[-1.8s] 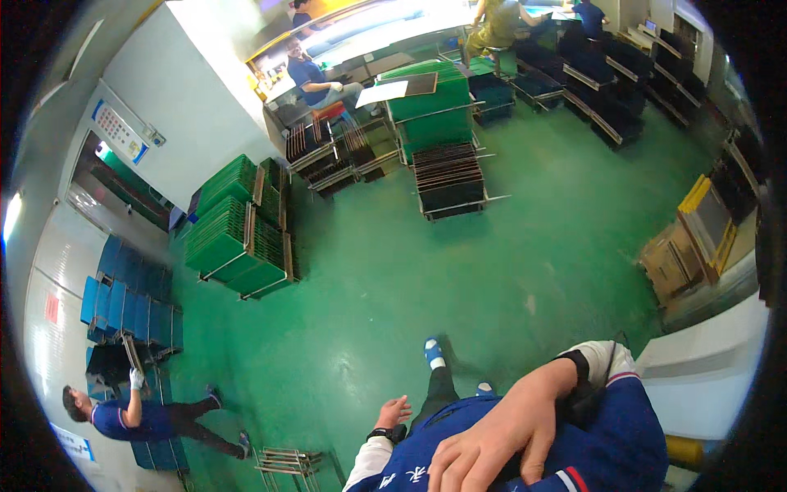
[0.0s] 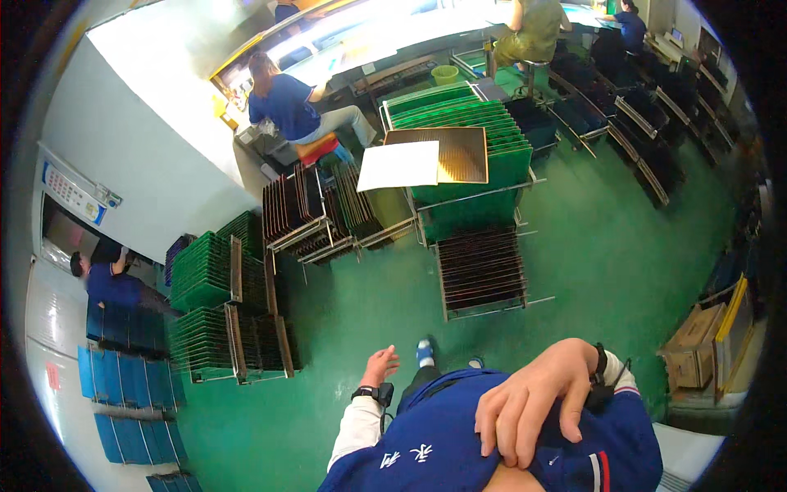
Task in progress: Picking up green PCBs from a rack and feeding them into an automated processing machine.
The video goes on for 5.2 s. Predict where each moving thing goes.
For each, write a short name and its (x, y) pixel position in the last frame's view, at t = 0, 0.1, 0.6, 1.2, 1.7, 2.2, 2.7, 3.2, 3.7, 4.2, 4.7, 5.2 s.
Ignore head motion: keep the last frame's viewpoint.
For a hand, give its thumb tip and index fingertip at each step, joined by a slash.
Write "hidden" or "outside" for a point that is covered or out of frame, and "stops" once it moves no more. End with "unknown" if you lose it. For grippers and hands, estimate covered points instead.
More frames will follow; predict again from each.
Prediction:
black panel with white paper sheet: (425, 160) (425, 160) (425, 160) (423, 164) (430, 167) (432, 167) (432, 168) (432, 162) (434, 153) (514, 207) (565, 261) (562, 265)
left hand: (392, 348)/(393, 351) (392, 332)/(393, 337) (388, 218)/(396, 227) (394, 190)/(399, 192) (405, 198)/(408, 199) (407, 194)/(408, 196) (405, 191)/(408, 193) (402, 181)/(406, 179) (389, 174)/(395, 171) (444, 196)/(457, 194) (500, 263)/(506, 265) (506, 284)/(510, 289)
right hand: (586, 438)/(525, 462) (590, 409)/(530, 433) (518, 229)/(471, 226) (446, 144)/(428, 161) (442, 150)/(427, 166) (444, 165)/(430, 175) unknown

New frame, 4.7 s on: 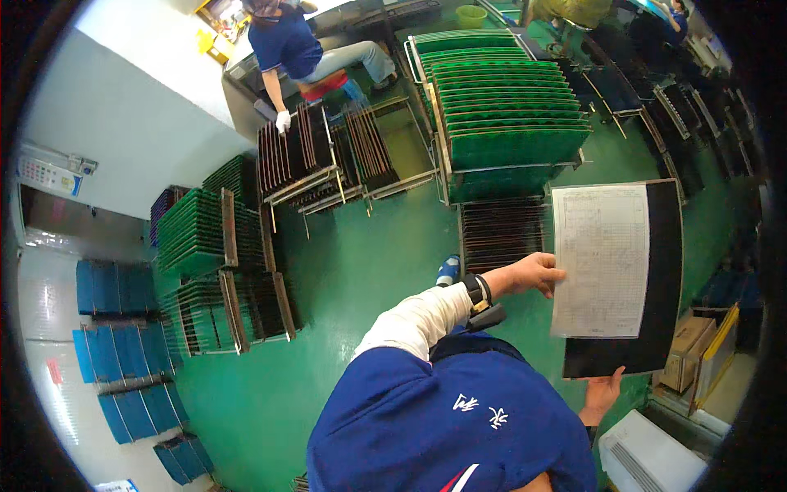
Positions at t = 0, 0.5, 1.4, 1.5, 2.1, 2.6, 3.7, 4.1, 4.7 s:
black panel with white paper sheet: (617, 277) (617, 282) (556, 338) (554, 340) (535, 345) (549, 383) (538, 439) (514, 491) outside
left hand: (565, 276)/(567, 275) (569, 303)/(568, 303) (511, 335)/(514, 340) (510, 335)/(514, 340) (503, 342)/(507, 344) (539, 350)/(541, 349) (549, 404)/(542, 407) (529, 461)/(522, 461) (552, 468)/(544, 469)
right hand: (624, 369)/(619, 353) (612, 371)/(605, 357) (540, 407)/(540, 394) (538, 407)/(538, 394) (525, 410)/(525, 398) (515, 441)/(518, 430) (485, 445)/(483, 441) (468, 487)/(469, 484) outside

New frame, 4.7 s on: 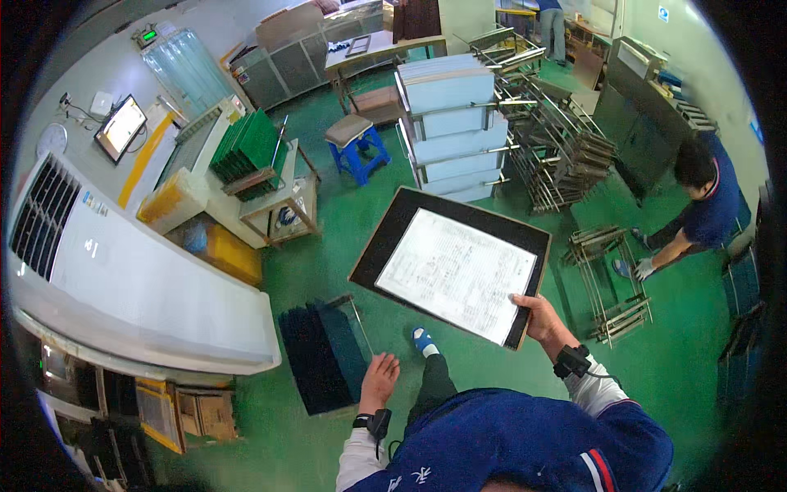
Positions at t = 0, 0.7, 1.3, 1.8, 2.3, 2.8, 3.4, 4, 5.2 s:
black panel with white paper sheet: (451, 268) (439, 109) (435, 72) (414, 75) stops
green PCB panel: (267, 145) (267, 145) (267, 145) (267, 145) (267, 145) (267, 145) (253, 158) (243, 136) (199, 131)
left hand: (374, 359)/(385, 356) (348, 314)/(351, 316) (328, 268)/(330, 271) (324, 219)/(327, 224) (281, 220)/(284, 222) (318, 237)/(320, 236) (337, 174)/(337, 177) (331, 176)/(332, 179) (333, 176)/(336, 184)
right hand: (517, 299)/(509, 292) (479, 138)/(476, 139) (460, 97)/(459, 99) (417, 147)/(415, 154) (317, 127)/(321, 129) (251, 135)/(244, 134) (253, 146)/(248, 149) (239, 117)/(233, 120) (216, 119)/(215, 121)

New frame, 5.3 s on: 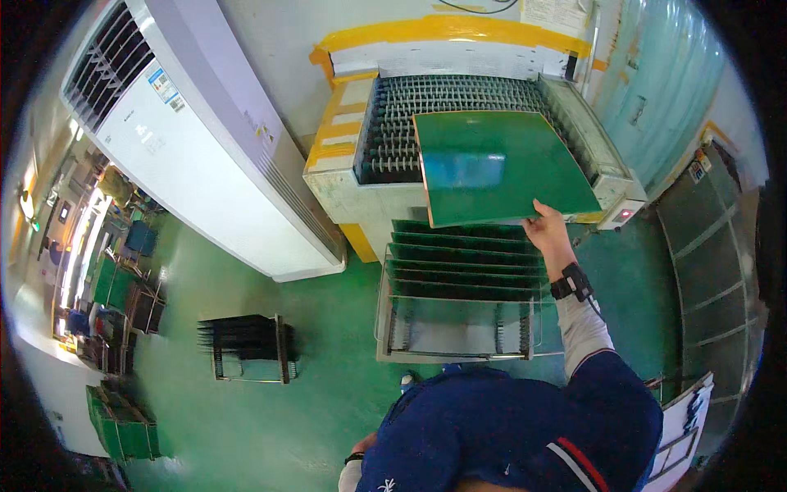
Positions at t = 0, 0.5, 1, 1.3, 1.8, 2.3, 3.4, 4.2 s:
green PCB panel: (498, 166) (459, 98) stops
green PCB panel: (465, 298) (465, 298) (465, 298) (465, 298) (465, 298) (451, 303) (437, 309) (439, 309)
left hand: (386, 442)/(386, 437) (394, 445)/(392, 444) (404, 449)/(403, 450) (417, 450)/(417, 451) (415, 438)/(413, 438) (406, 443)/(405, 442) (397, 462)/(396, 464) (404, 457)/(402, 458)
right hand: (536, 200)/(535, 201) (487, 146)/(481, 154) (463, 145)/(469, 132) (465, 134)/(470, 124) (464, 192)/(458, 186) (473, 295)/(463, 274) (459, 310)/(451, 288) (466, 299)/(469, 288)

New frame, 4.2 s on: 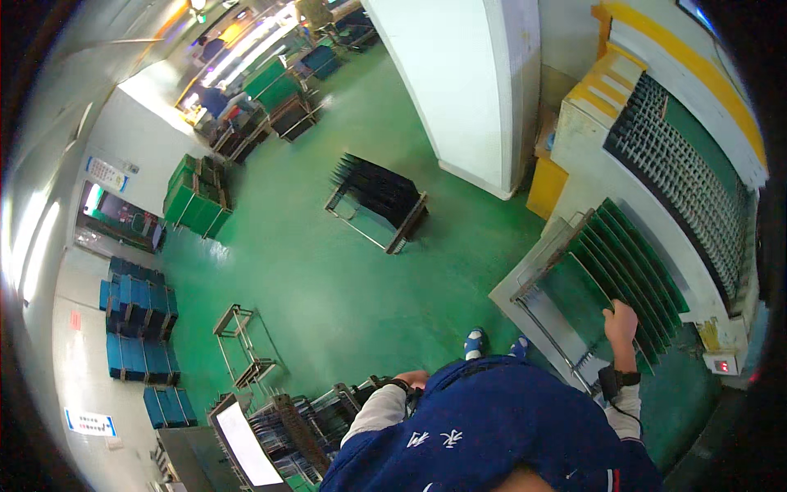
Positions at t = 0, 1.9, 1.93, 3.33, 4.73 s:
green PCB panel: (584, 301) (706, 224) (707, 222) (703, 181) (703, 181)
left hand: (432, 388)/(428, 387) (441, 368)/(438, 365) (441, 369)/(438, 365) (461, 378)/(456, 375) (443, 390)/(439, 389)
right hand: (606, 313)/(614, 307) (700, 280)/(697, 277) (698, 277)/(694, 274) (630, 295)/(630, 290) (620, 310)/(630, 301)

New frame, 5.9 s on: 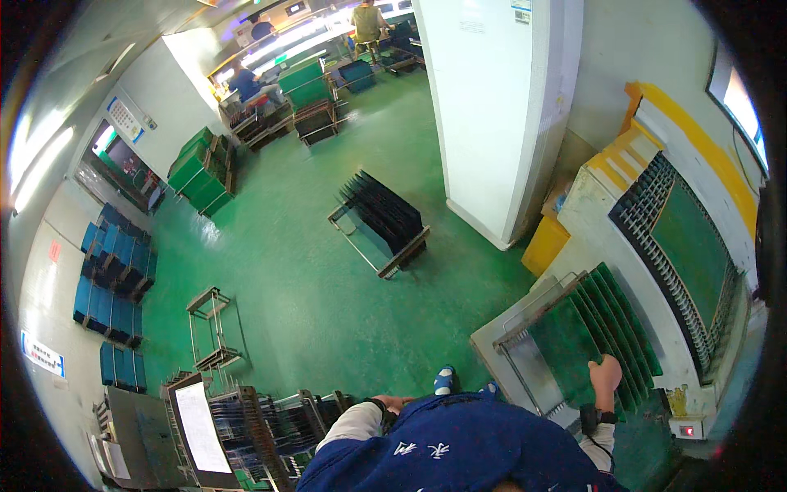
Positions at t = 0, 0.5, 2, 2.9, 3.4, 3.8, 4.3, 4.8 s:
green PCB panel: (569, 348) (569, 347) (568, 347) (576, 359) (575, 350) (611, 344) (659, 314) (664, 312)
left hand: (411, 417)/(415, 404) (412, 417)/(415, 408) (407, 402)/(407, 398) (403, 363)/(404, 363) (413, 363)/(414, 362) (395, 375)/(396, 368) (409, 354)/(412, 354) (408, 355)/(410, 356)
right hand: (593, 366)/(605, 358) (590, 366)/(602, 359) (592, 362)/(605, 356) (595, 362)/(607, 356) (591, 365)/(601, 358) (644, 367)/(654, 358) (675, 378)/(672, 369) (665, 356)/(662, 352)

